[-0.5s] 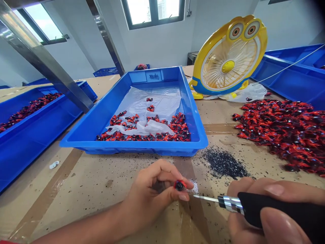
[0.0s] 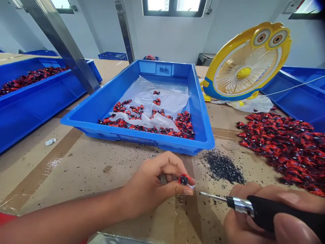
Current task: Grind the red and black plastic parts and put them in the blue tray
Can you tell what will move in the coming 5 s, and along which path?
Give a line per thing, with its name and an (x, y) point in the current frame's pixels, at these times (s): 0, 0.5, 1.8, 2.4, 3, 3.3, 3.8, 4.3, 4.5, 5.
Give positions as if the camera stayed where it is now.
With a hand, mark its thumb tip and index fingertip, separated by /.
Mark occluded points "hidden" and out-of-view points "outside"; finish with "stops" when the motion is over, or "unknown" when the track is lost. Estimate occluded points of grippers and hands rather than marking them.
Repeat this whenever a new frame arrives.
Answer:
black handheld rotary grinder: (277, 214) (278, 213) hidden (278, 219) (264, 216) (267, 213) (289, 221) (287, 219) (290, 223) (289, 226)
red and black plastic part: (184, 180) (185, 180) (185, 183) (185, 184) (185, 185) (185, 183) (186, 190) (186, 187) stops
left hand: (196, 193)/(182, 178) (194, 189)/(184, 179) (190, 191)/(188, 185) (189, 190)/(188, 185) (187, 190)/(189, 185) (187, 190)/(188, 184) (190, 197)/(189, 191) (189, 194)/(191, 188) (190, 191)/(194, 186) (189, 192)/(194, 186)

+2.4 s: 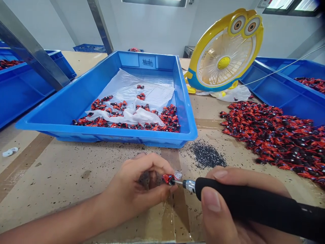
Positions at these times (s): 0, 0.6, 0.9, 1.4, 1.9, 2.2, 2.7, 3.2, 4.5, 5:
black handheld rotary grinder: (249, 203) (237, 202) (239, 199) (259, 203) (257, 202) (260, 204) (256, 212) (251, 217) hidden (235, 209)
red and black plastic part: (169, 179) (169, 180) (169, 179) (170, 186) (169, 183) (170, 181) (171, 181) (171, 182) (171, 180) (173, 184)
left hand: (174, 185)/(172, 180) (172, 185)/(172, 180) (172, 185)/(172, 179) (174, 192)/(173, 186) (173, 189)/(174, 183) (174, 186)/(176, 181) (173, 187)/(177, 180) (178, 189)/(177, 181) (177, 181)/(175, 179) (178, 186)/(178, 183)
right hand: (201, 177)/(213, 182) (193, 180)/(204, 181) (197, 177)/(212, 180) (250, 189)/(259, 190) (245, 188)/(258, 190) (241, 186)/(252, 190) (225, 188)/(252, 176) (204, 198)/(224, 197) unknown

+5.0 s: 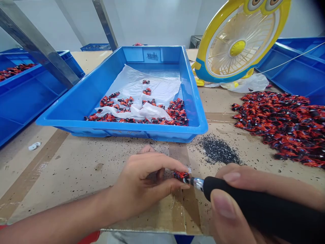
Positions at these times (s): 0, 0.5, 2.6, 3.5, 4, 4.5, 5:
black handheld rotary grinder: (254, 205) (277, 205) (259, 196) (295, 199) (285, 190) (284, 190) (283, 192)
red and black plastic part: (182, 177) (178, 175) (180, 173) (174, 173) (170, 163) (173, 161) (178, 162)
left hand: (187, 179)/(187, 176) (182, 175)/(184, 175) (184, 173)/(184, 173) (176, 174)/(178, 171) (173, 163)/(176, 162) (179, 166)/(175, 163) (175, 166)/(179, 164)
right hand: (202, 181)/(224, 182) (264, 195)/(262, 185) (206, 173)/(225, 174) (260, 178)/(262, 173) (274, 189)/(268, 173) (256, 175)/(256, 175) (250, 177)/(257, 176)

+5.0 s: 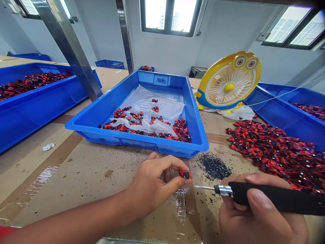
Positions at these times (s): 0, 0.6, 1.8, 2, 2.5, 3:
black handheld rotary grinder: (267, 197) (278, 193) (281, 214) (274, 208) (263, 213) (270, 210)
red and black plastic part: (185, 174) (183, 174) (183, 178) (184, 179) (185, 183) (185, 183)
left hand: (181, 178)/(186, 175) (180, 176)/(186, 175) (177, 176)/(188, 178) stops
right hand: (245, 186)/(249, 186) (238, 176)/(240, 179) (226, 187)/(237, 184) (219, 184)/(232, 183) (211, 188)/(222, 185) (234, 189)/(241, 189)

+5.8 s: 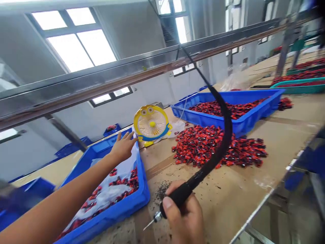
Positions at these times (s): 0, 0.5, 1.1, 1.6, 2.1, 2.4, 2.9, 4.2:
black handheld rotary grinder: (185, 190) (182, 190) (179, 191) (178, 193) (172, 192) (172, 195) (147, 232) (148, 234)
red and black plastic part: (110, 177) (110, 177) (110, 175) (98, 174) (109, 231) (106, 239) outside outside
left hand: (136, 150)/(138, 142) (117, 172)/(117, 166) (118, 175)/(119, 170) (104, 163)/(112, 162) (128, 223)/(132, 214) (127, 237)/(133, 219) outside/(136, 236) outside/(133, 230)
right hand: (164, 195)/(165, 196) (164, 192)/(167, 196) (161, 195)/(164, 197) (160, 195)/(163, 197) (151, 206)/(159, 192) (155, 204)/(163, 190) (135, 238)/(153, 205) outside/(148, 215)

